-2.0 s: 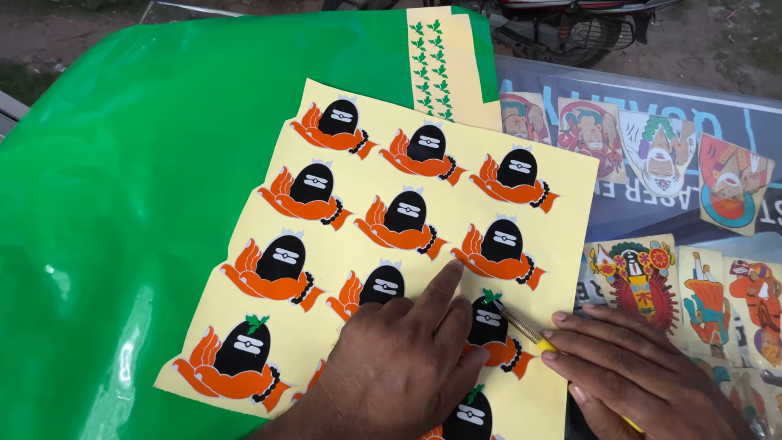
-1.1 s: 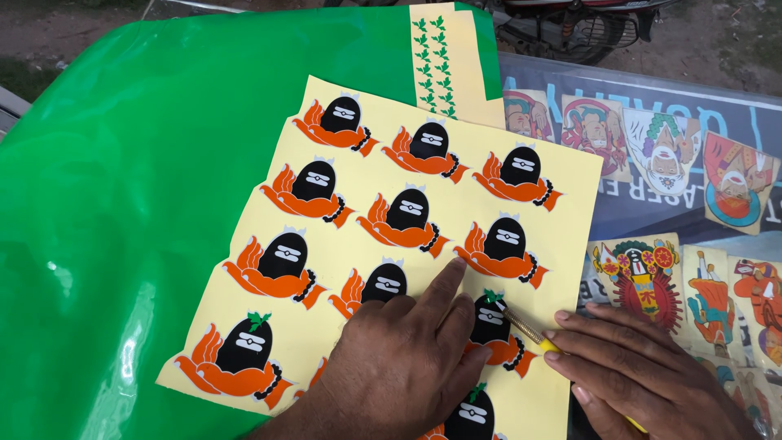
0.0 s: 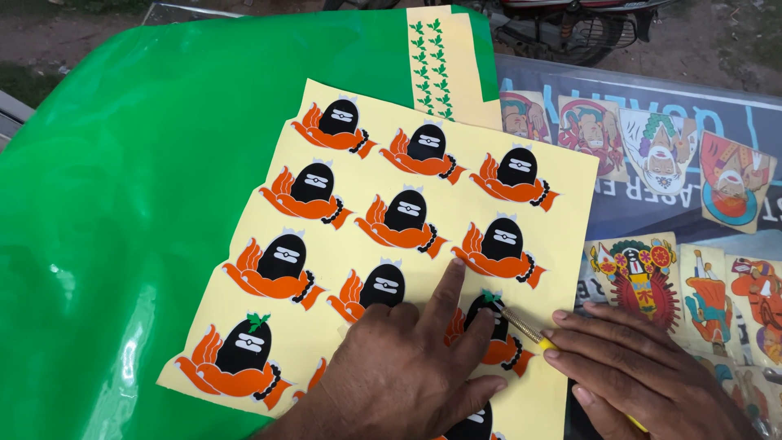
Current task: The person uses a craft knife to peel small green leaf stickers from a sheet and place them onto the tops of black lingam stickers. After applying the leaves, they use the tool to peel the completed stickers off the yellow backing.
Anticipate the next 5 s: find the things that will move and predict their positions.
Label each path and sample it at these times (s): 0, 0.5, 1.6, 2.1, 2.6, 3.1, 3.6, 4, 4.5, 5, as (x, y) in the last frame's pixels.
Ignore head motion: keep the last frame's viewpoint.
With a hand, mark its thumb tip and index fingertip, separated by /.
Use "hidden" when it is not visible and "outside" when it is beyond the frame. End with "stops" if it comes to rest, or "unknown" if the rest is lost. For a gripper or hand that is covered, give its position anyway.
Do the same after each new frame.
left hand: (494, 388)/(479, 314) (490, 385)/(469, 309) (479, 383)/(448, 324) stops

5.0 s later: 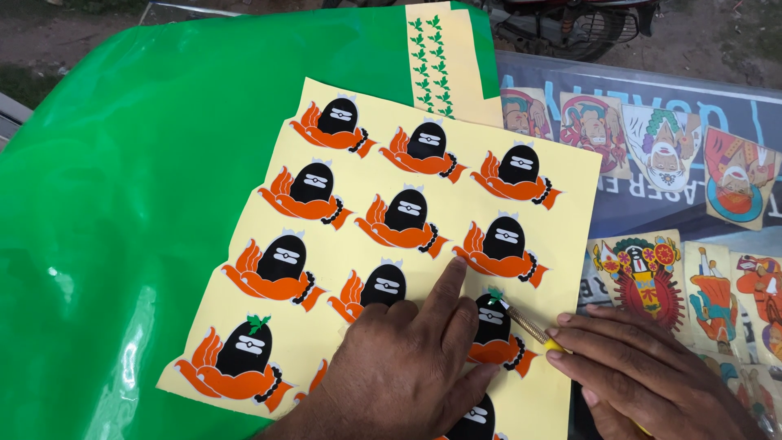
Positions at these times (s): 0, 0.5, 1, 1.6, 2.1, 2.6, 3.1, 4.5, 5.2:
left hand: (482, 381)/(449, 321) (479, 381)/(451, 318) (480, 381)/(448, 323) (483, 381)/(451, 322) (483, 382)/(450, 325) (484, 380)/(452, 323) (484, 380)/(451, 325) (485, 379)/(452, 319) (487, 377)/(482, 293)

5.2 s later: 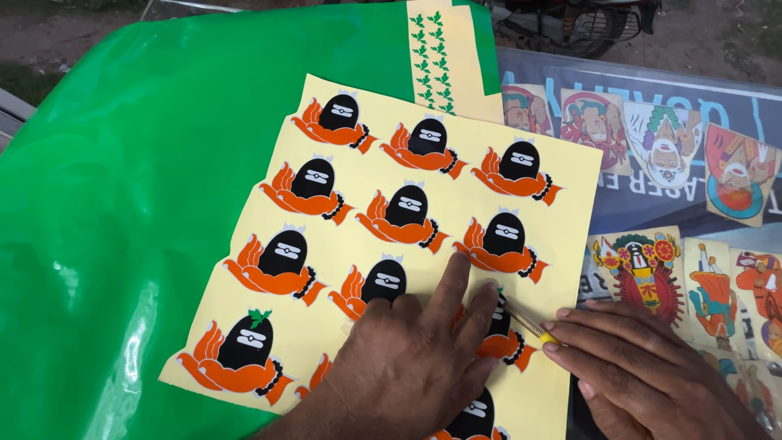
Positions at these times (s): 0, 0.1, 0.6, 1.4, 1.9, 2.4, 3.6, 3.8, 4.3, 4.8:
yellow craft knife: (549, 340) (549, 340) (549, 339) (549, 350) (546, 346) (543, 344) (590, 326) (592, 314) (599, 309) (610, 306)
small green leaf sticker: (499, 292) (499, 292) (499, 292) (487, 294) (480, 295) stops
left hand: (484, 374)/(480, 291) (483, 373)/(479, 290) (481, 374)/(478, 289) (482, 375)/(481, 286) (483, 374)/(462, 280) (486, 373)/(466, 285) (484, 370)/(485, 285) (486, 367)/(468, 263) (503, 354)/(489, 281) (504, 366)/(476, 278)
right hand: (573, 387)/(554, 345) (577, 387)/(555, 347) (576, 389)/(556, 346) (577, 393)/(556, 356) (576, 394)/(553, 353) (574, 392)/(552, 350) (607, 367)/(589, 323) (599, 348)/(587, 307) (591, 325)/(588, 298) (594, 323)/(595, 287)

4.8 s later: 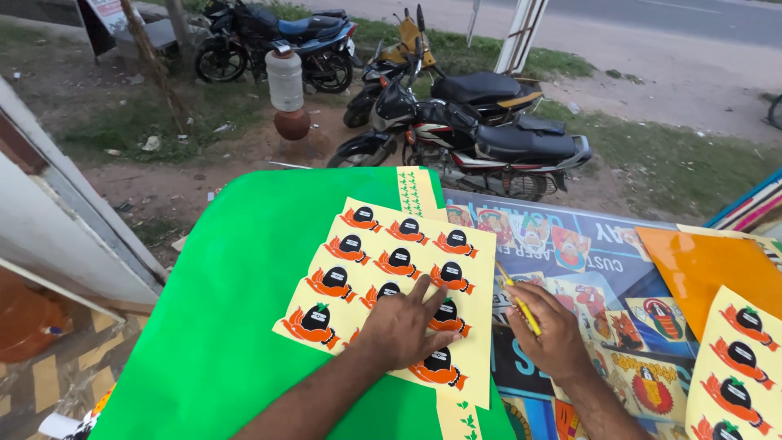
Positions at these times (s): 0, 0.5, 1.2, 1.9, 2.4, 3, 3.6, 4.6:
yellow craft knife: (518, 299) (535, 294) (541, 370) outside outside outside outside outside
yellow sheet of lingam stickers: (392, 281) (392, 281) (369, 292) (362, 284) stops
small green leaf sticker: hidden hidden outside outside outside outside (494, 436) (513, 406)
left hand: (455, 338)/(439, 288) (443, 338)/(434, 283) (405, 415)/(326, 332) outside outside/(480, 412) outside/(478, 411) outside/(488, 433) outside
right hand: (510, 311)/(509, 289) (533, 303)/(531, 281) (532, 375)/(529, 351) outside outside outside outside outside

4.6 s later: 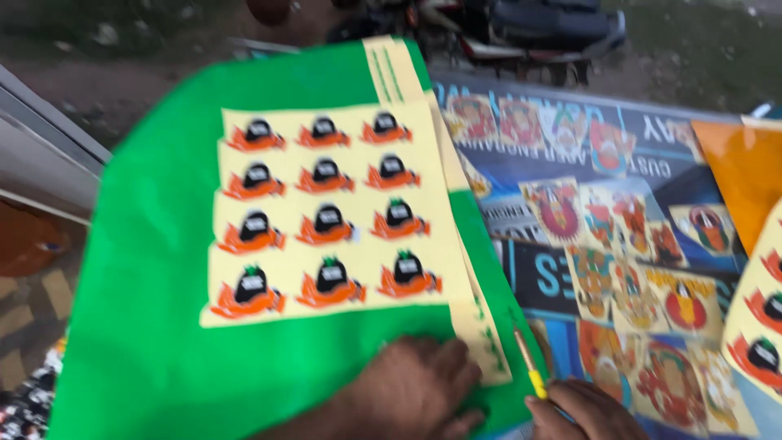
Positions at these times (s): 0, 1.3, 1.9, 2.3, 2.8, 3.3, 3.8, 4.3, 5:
yellow craft knife: (536, 379) (440, 208) (451, 257) (451, 257) (456, 260) (459, 266) stops
yellow sheet of lingam stickers: (326, 202) (325, 220) (304, 213) (305, 214) (310, 221) (313, 225) stops
small green leaf sticker: (512, 317) (407, 170) (415, 220) (414, 220) (418, 224) (421, 229) stops
left hand: (466, 423)/(453, 382) (402, 235)/(375, 164) (388, 253)/(385, 177) (385, 254)/(387, 171) (394, 241)/(383, 170) (389, 239)/(381, 179) stops
right hand: (529, 410)/(526, 390) (454, 238)/(441, 208) (466, 280)/(450, 260) (467, 277)/(450, 260) (474, 285)/(458, 263) (474, 294)/(461, 265) (480, 289)/(466, 271) stops

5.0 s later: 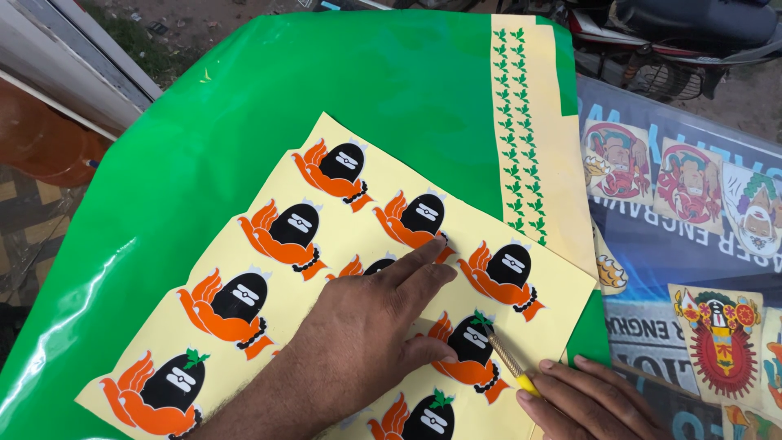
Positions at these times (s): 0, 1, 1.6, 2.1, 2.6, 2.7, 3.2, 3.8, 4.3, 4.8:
yellow craft knife: (525, 384) (517, 370) (521, 376) stops
left hand: (443, 361)/(440, 272) (451, 379)/(459, 278) (450, 383)/(452, 271) (452, 384)/(450, 270) (452, 385)/(452, 271) (450, 384)/(449, 273) (453, 384)/(449, 273) (453, 385)/(450, 273) (454, 383)/(449, 275) (455, 380)/(463, 281)

